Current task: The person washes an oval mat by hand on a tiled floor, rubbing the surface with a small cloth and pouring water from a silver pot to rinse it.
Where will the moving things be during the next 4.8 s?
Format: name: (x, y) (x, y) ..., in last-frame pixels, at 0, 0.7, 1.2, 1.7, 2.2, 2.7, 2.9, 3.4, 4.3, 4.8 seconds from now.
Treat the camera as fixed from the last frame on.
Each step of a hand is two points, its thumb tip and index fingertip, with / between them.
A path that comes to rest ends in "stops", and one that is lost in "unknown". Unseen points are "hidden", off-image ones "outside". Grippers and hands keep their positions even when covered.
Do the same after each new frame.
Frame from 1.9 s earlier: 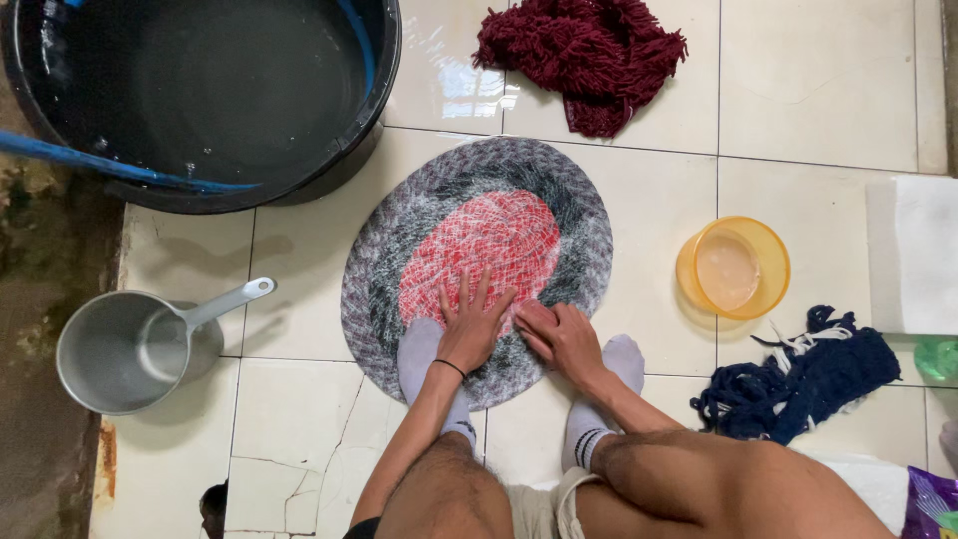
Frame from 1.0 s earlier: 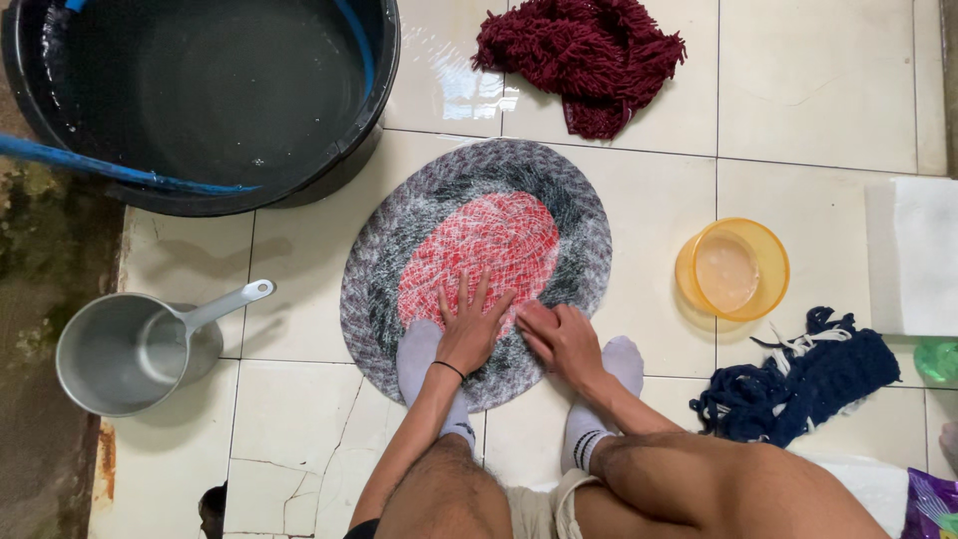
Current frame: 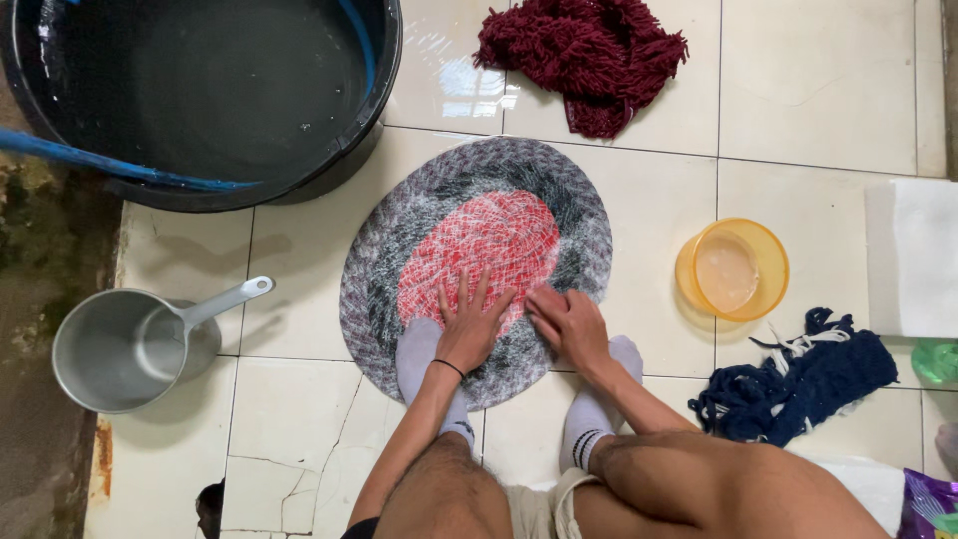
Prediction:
small pink scrubbing cloth: (545, 298) (565, 252) (533, 312) (567, 238) (552, 282) (560, 247) (561, 257) (556, 276) (550, 282) (554, 264)
right hand: (534, 321)/(530, 293) (550, 269)/(554, 245) (525, 333)/(520, 309) (551, 255)/(552, 227) (543, 305)/(538, 275) (546, 266)/(547, 238) (546, 275)/(547, 246) (543, 296)/(543, 266) (538, 304)/(535, 274) (542, 285)/(537, 257)

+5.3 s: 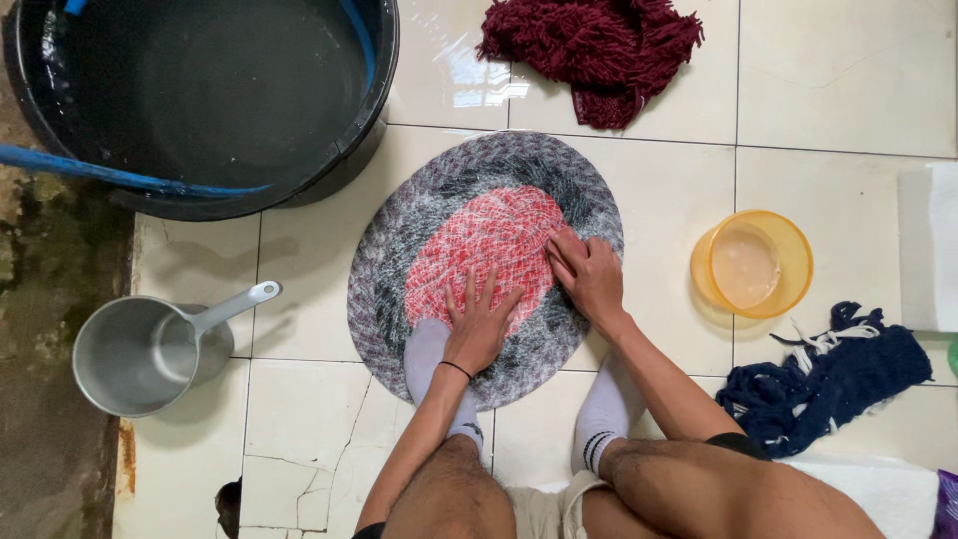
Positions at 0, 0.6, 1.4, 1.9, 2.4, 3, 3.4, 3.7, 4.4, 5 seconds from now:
small pink scrubbing cloth: (566, 240) (564, 248) (572, 240) (564, 287) (590, 228) (577, 268) (588, 229) (577, 260) (579, 233) (560, 277)
right hand: (551, 261)/(552, 233) (550, 266)/(553, 239) (556, 259)/(557, 230) (553, 312)/(548, 284) (573, 244)/(577, 216) (562, 288)/(564, 259) (568, 244)/(575, 217) (559, 276)/(562, 250) (560, 250)/(565, 221) (547, 299)/(548, 270)

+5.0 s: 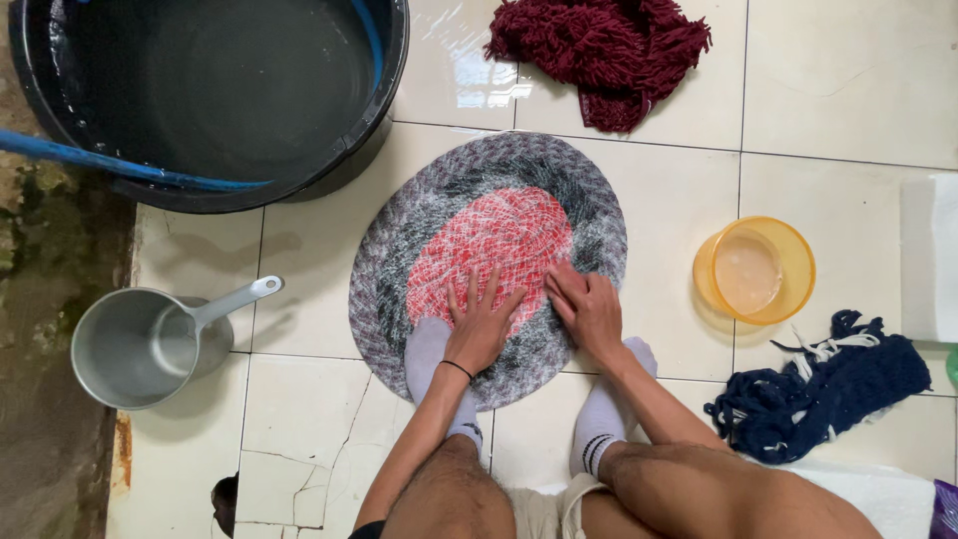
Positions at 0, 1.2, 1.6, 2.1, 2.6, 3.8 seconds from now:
small pink scrubbing cloth: (564, 275) (589, 238) (557, 303) (594, 251) (562, 304) (595, 267)
left hand: (509, 321)/(523, 289) (510, 321)/(523, 290) (514, 318)/(515, 284) (529, 335)/(491, 268) (487, 315)/(496, 249) (528, 379)/(522, 291)
right hand: (551, 297)/(552, 268) (569, 254)/(574, 226) (545, 327)/(542, 301) (577, 271)/(581, 242) (547, 328)/(546, 300) (575, 285)/(583, 256)

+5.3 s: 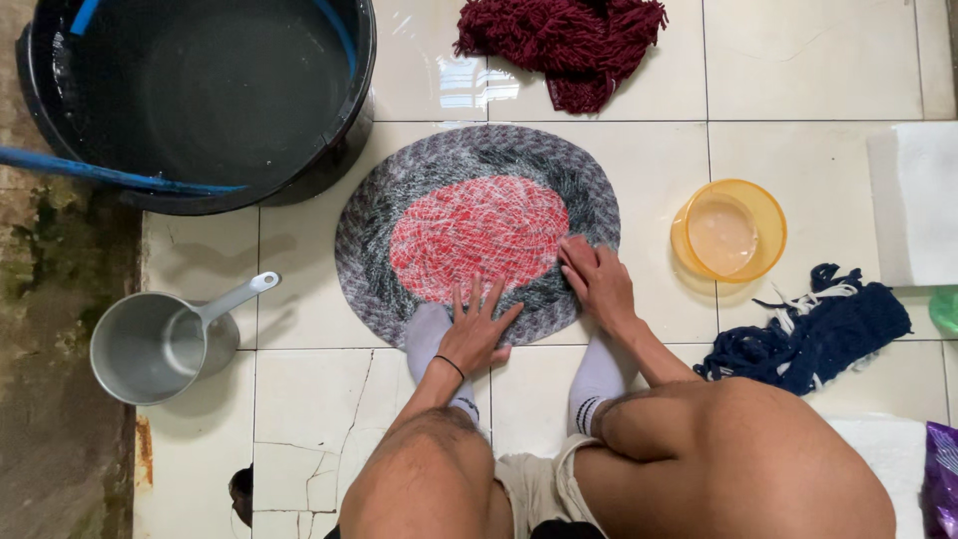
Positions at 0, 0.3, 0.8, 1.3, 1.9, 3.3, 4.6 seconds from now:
small pink scrubbing cloth: (578, 250) (555, 298) (582, 242) (570, 250) (552, 290) (561, 291) (584, 239)
right hand: (565, 272)/(563, 243) (550, 320)/(543, 293) (567, 261)/(570, 234) (564, 271)/(549, 248) (551, 313)/(535, 287) (560, 314)/(544, 288) (568, 258)/(567, 228)

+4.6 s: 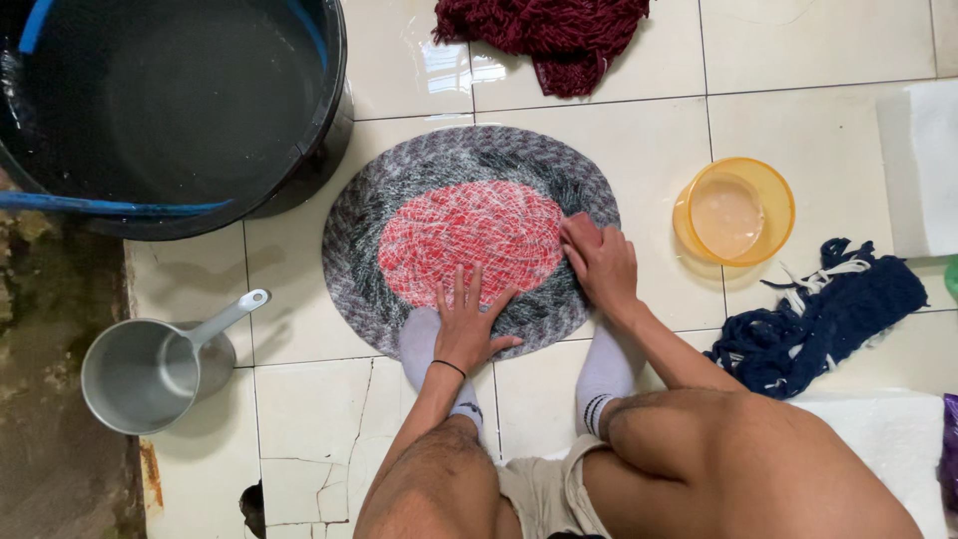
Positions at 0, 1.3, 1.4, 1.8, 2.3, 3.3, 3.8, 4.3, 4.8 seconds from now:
small pink scrubbing cloth: (582, 231) (569, 254) (582, 220) (564, 265) (587, 221) (591, 208) (559, 277) (567, 253) (572, 240)
right hand: (566, 250)/(564, 219) (567, 275)/(548, 256) (567, 245)/(556, 222) (554, 286)/(552, 260) (573, 242)/(564, 219) (577, 227)/(574, 199) (557, 302)/(540, 279) (558, 272)/(553, 246) (568, 269)/(549, 250)

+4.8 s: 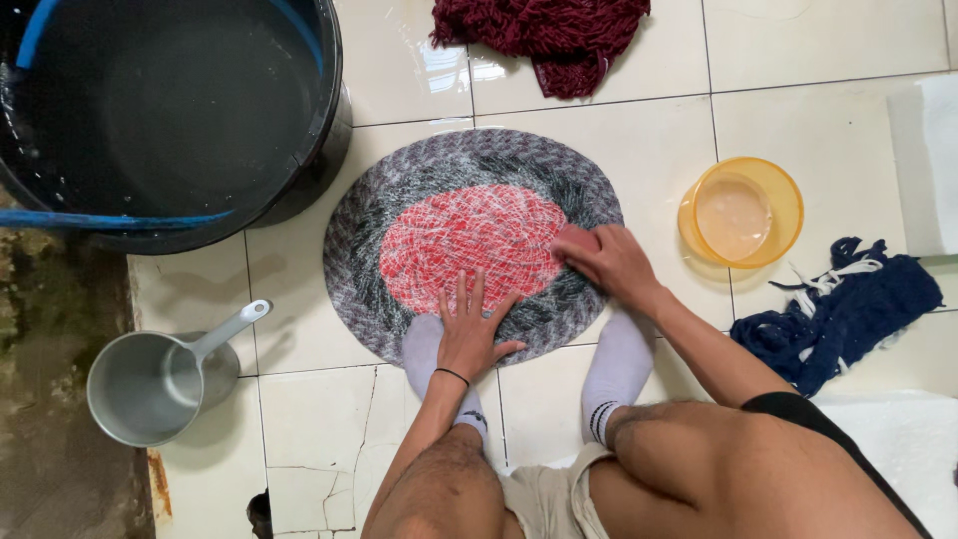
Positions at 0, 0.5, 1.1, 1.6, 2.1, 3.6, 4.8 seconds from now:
small pink scrubbing cloth: (575, 241) (583, 200) (576, 253) (573, 250) (561, 286) (578, 222) (553, 289)
left hand: (525, 348)/(518, 291) (526, 362)/(516, 286) (535, 315)/(510, 261) (532, 359)/(525, 291) stops
right hand: (571, 271)/(551, 253) (573, 224)/(563, 198) (560, 270)/(563, 240) (566, 271)/(553, 247) (559, 310)/(539, 289) (564, 239)/(563, 211) (551, 314)/(537, 292)

